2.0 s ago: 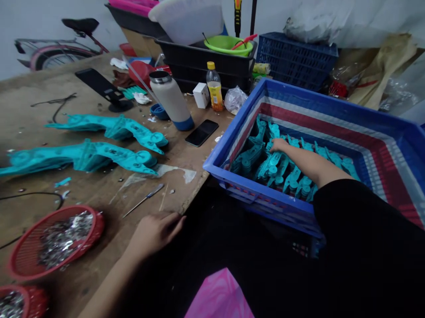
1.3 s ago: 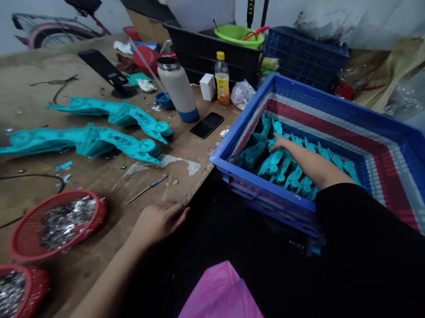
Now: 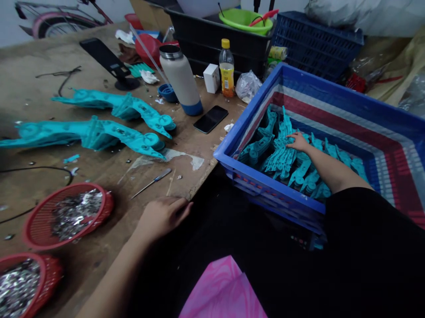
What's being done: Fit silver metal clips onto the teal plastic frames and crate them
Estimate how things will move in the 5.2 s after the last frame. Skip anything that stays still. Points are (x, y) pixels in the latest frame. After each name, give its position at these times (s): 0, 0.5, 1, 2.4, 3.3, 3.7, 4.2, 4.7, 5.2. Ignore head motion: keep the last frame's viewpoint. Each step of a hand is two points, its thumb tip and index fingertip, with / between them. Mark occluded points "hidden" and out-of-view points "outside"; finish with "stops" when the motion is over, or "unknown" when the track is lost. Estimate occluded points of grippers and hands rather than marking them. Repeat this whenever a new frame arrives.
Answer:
left hand: (190, 205)/(182, 213) (189, 205)/(181, 212) (189, 205)/(181, 213) (189, 204)/(182, 212) (190, 204)/(182, 212) (189, 204)/(182, 212) (191, 204)/(182, 212) (215, 194)/(210, 196) (222, 200)/(216, 203)
right hand: (285, 147)/(287, 137) (283, 147)/(284, 136) (276, 145)/(280, 135) (275, 146)/(278, 135) (270, 149)/(277, 136) (273, 147)/(278, 129) (277, 142)/(283, 131) (201, 108)/(206, 107) (127, 141)/(101, 141)

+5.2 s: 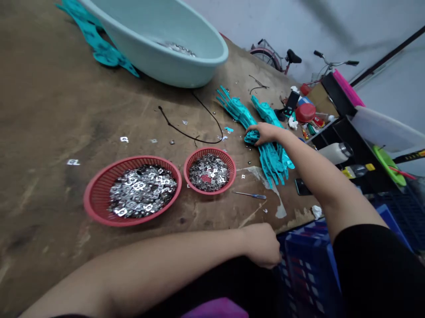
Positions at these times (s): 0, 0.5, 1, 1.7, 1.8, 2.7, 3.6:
stack of teal plastic frames: (254, 133) (270, 109) outside (330, 271) (329, 270) (343, 282) (343, 282)
stack of teal plastic frames: (271, 119) (271, 119) (271, 119) (271, 119) (271, 119) (271, 119) (275, 132)
left hand: (274, 263)/(266, 258) (273, 258)/(265, 251) (263, 244)/(254, 241) (259, 236)/(250, 233) (259, 236)/(250, 233) (275, 259)/(264, 254) (279, 265)/(272, 261)
right hand: (256, 146)/(246, 132) (271, 116)/(273, 115) outside (325, 272)/(330, 260) (323, 271)/(328, 259) unknown

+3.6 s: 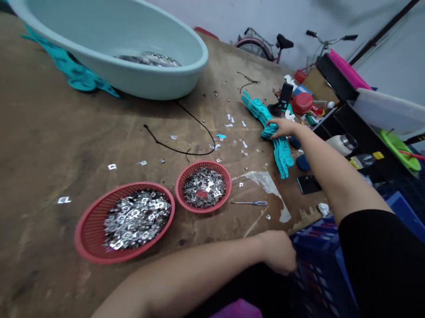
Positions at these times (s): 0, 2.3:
stack of teal plastic frames: (271, 130) (347, 272)
left hand: (288, 270)/(280, 266) (247, 254)/(232, 250)
right hand: (271, 139)/(265, 126) (346, 273)/(353, 259)

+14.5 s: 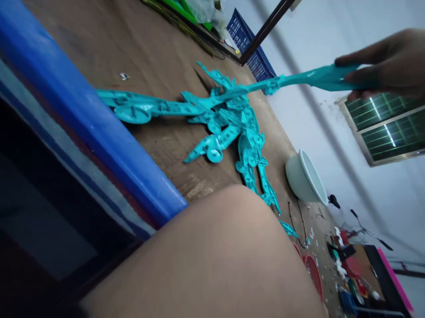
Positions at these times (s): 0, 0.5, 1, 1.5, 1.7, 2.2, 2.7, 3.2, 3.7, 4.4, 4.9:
single teal plastic frame: (269, 86) (333, 186) (399, 289) outside outside outside outside outside outside outside outside

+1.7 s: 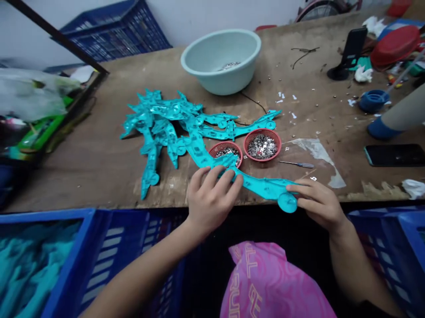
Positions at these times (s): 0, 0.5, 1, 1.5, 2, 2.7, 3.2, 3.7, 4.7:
single teal plastic frame: (226, 170) (180, 185) (220, 184) (245, 183) (239, 180) (243, 181) (245, 182) (240, 184) (242, 185)
left hand: (232, 180)/(241, 176) (197, 208)/(201, 204) unknown
right hand: (298, 200)/(292, 205) (281, 228)/(272, 211) (253, 224)/(239, 203) (266, 176)/(265, 165) (257, 147)/(257, 147) (269, 175)/(265, 175) (272, 177)/(268, 176) (262, 176)/(259, 174) (263, 182)/(258, 185)

